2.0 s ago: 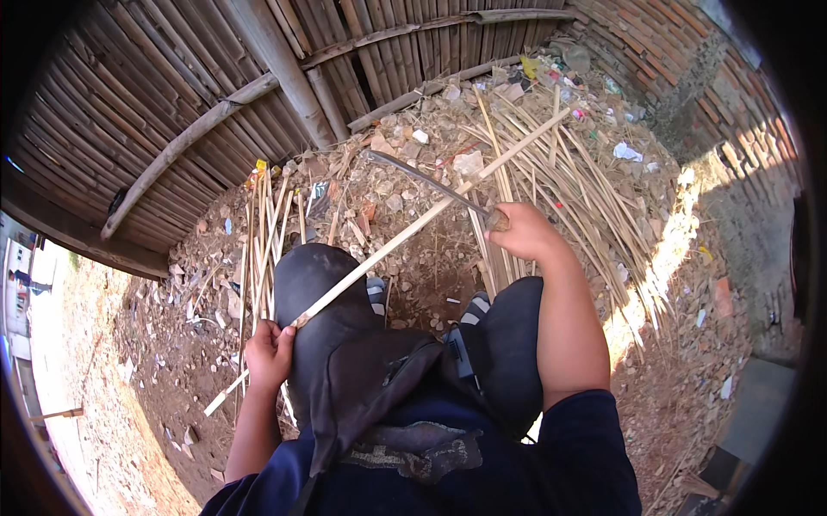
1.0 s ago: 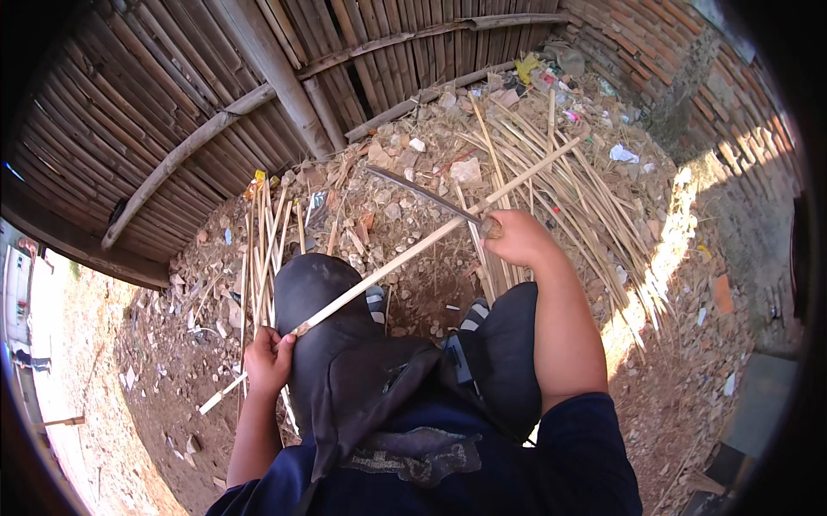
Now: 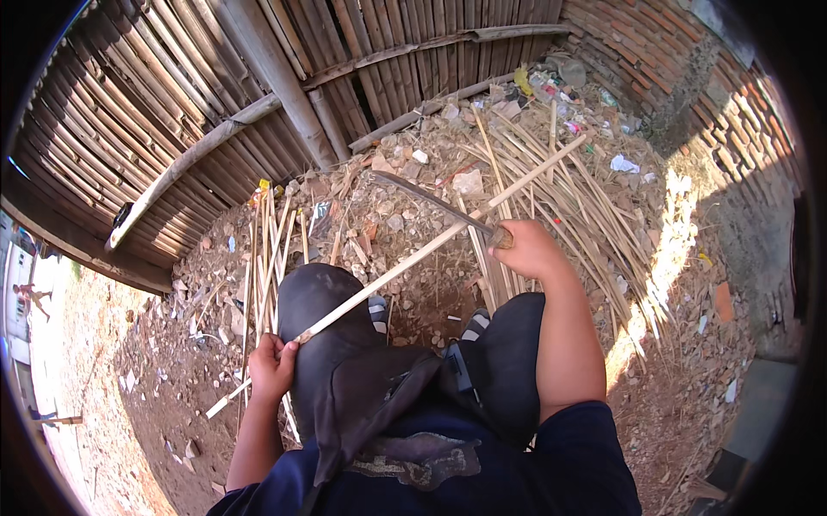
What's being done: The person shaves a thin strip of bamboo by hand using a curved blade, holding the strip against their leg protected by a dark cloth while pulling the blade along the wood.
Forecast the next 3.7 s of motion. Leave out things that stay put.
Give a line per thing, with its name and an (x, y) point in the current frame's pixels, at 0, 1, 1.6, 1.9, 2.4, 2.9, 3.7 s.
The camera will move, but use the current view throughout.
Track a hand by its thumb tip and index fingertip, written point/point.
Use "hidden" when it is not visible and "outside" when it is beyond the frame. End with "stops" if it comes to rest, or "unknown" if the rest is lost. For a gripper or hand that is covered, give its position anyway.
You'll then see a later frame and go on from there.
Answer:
curved knife with wooden handle: (441, 204) (433, 217) (449, 201) (421, 224) (425, 224) (429, 220) (451, 200)
right hand: (493, 249)/(497, 232) (487, 259)/(490, 239) (494, 252)/(499, 232) (480, 263)/(483, 239) (483, 264)/(487, 240) (485, 262)/(492, 240) (497, 253)/(500, 231)

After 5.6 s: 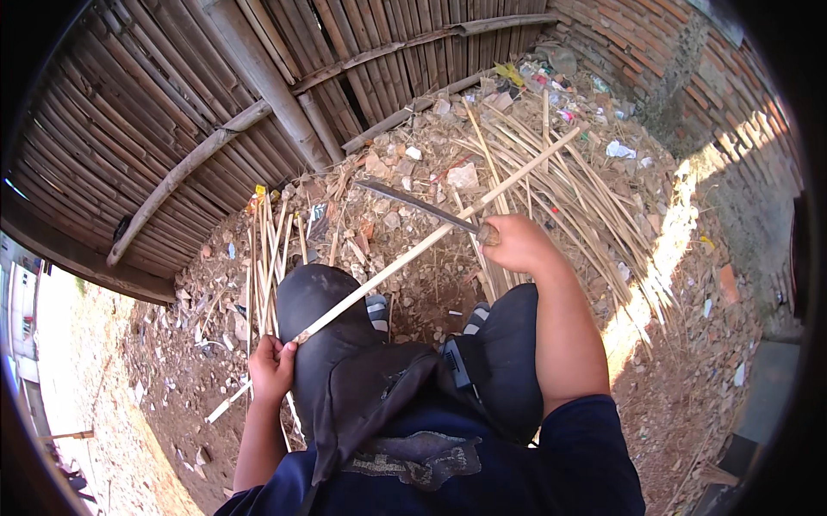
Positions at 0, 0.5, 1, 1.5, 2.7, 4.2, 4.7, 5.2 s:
curved knife with wooden handle: (429, 208) (427, 207) (428, 207) (428, 207) (416, 219) (424, 214) stops

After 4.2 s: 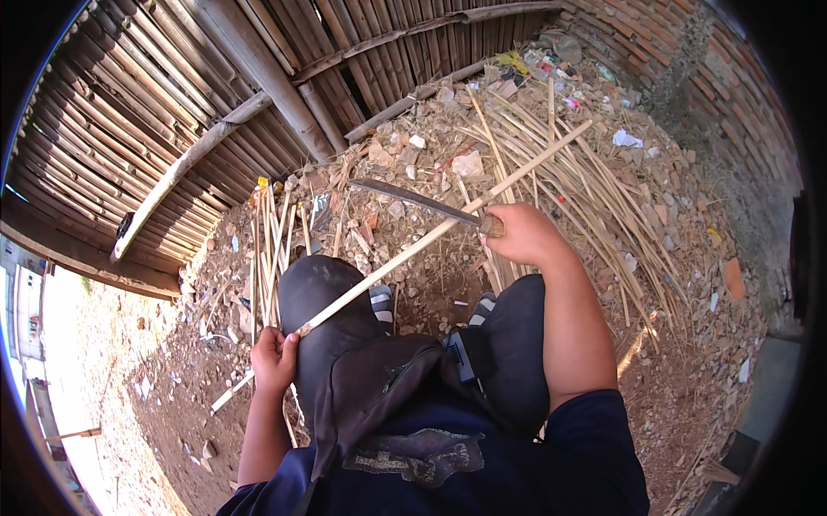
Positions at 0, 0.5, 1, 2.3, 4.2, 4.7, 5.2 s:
curved knife with wooden handle: (428, 203) (428, 202) (428, 202) (418, 218) (427, 208) stops
right hand: (487, 242)/(489, 215) (487, 243)/(489, 215) (488, 238)/(487, 216) (480, 255)/(483, 233) (482, 255)/(489, 225) stops

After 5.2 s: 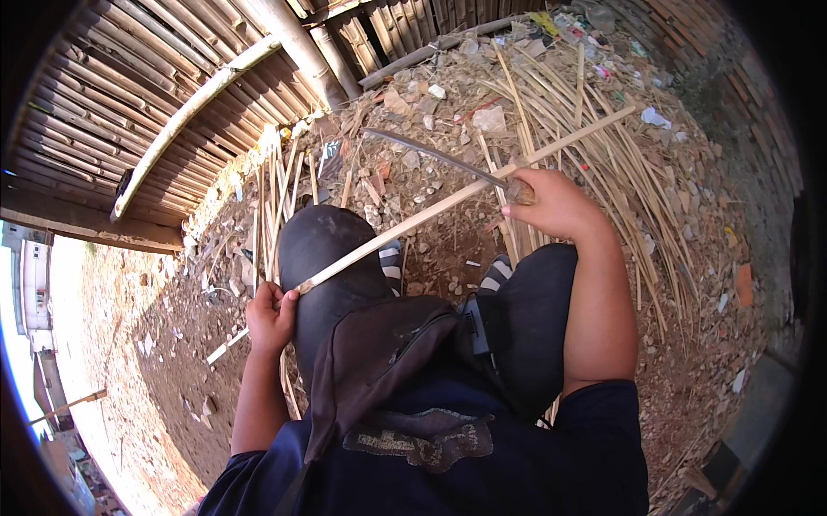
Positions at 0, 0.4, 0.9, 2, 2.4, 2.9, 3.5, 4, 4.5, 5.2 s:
long thin bamboo strip: (419, 218) (423, 215) (419, 211) (417, 211) (417, 210) (418, 209) (420, 207) (422, 202) (411, 193) (409, 216)
curved knife with wooden handle: (448, 160) (448, 158) (473, 136) (450, 156) (451, 154) (449, 153) (450, 153) (448, 151) (459, 139) (432, 173)
right hand: (509, 211)/(517, 183) (508, 206)/(512, 184) (520, 201)/(527, 182) (511, 211)/(520, 193) (511, 208)/(519, 190) (511, 210)/(520, 189) (510, 210)/(520, 187) (512, 203)/(519, 187) (507, 205)/(514, 182) (501, 217)/(505, 199)

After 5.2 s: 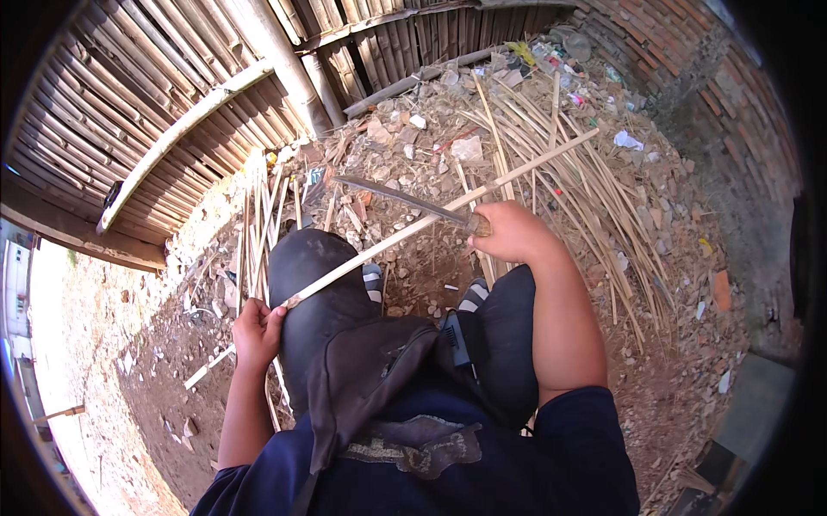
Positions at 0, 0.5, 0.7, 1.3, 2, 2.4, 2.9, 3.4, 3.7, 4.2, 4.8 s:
long thin bamboo strip: (392, 241) (392, 246) (394, 238) (398, 233) (398, 232) (395, 232) (397, 230) (394, 225) stops
curved knife with wooden handle: (413, 200) (417, 198) (449, 166) (442, 173) (436, 178) (453, 164) (441, 172) (449, 161) (429, 178) (443, 161) (444, 162)
right hand: (478, 240)/(482, 224) (480, 240)/(484, 217) (494, 225)/(500, 206) (494, 225)/(504, 210) (491, 228)/(497, 208) (497, 221)/(507, 204) (491, 225)/(500, 210) (497, 217)/(506, 200) (485, 227)/(491, 207) (493, 218)/(500, 202) (491, 218)/(500, 197)

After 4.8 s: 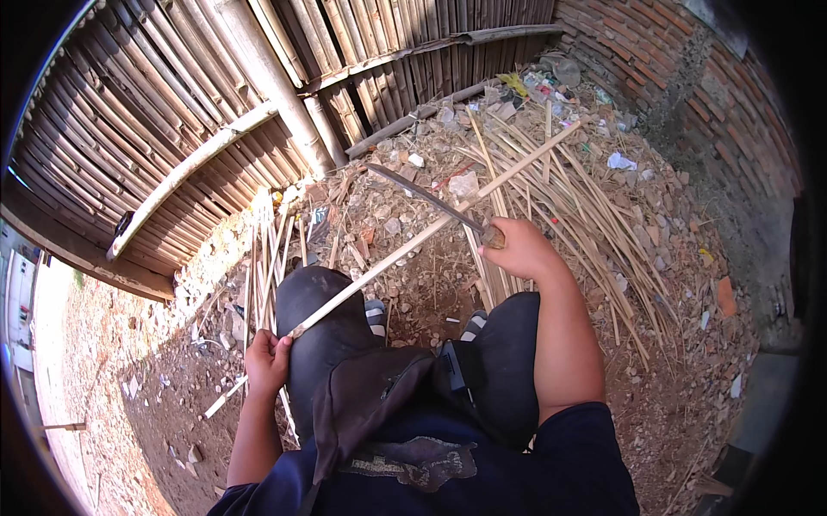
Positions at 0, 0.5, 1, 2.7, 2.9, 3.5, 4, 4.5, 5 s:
long thin bamboo strip: (394, 257) (393, 257) (395, 255) (390, 259) (394, 255) (391, 279) (395, 268) (399, 250) (393, 255)
curved knife with wooden handle: (437, 201) (436, 201) (434, 201) (444, 203) (438, 202) (407, 238) (406, 231) (409, 225) (406, 233)
right hand: (482, 252)/(491, 231) (481, 253)/(491, 229) (481, 253)/(490, 231) (488, 254)/(497, 235) (486, 254)/(492, 237) (474, 265)/(481, 250) (473, 265)/(476, 246) (473, 267)/(474, 249) (471, 271)/(469, 254)

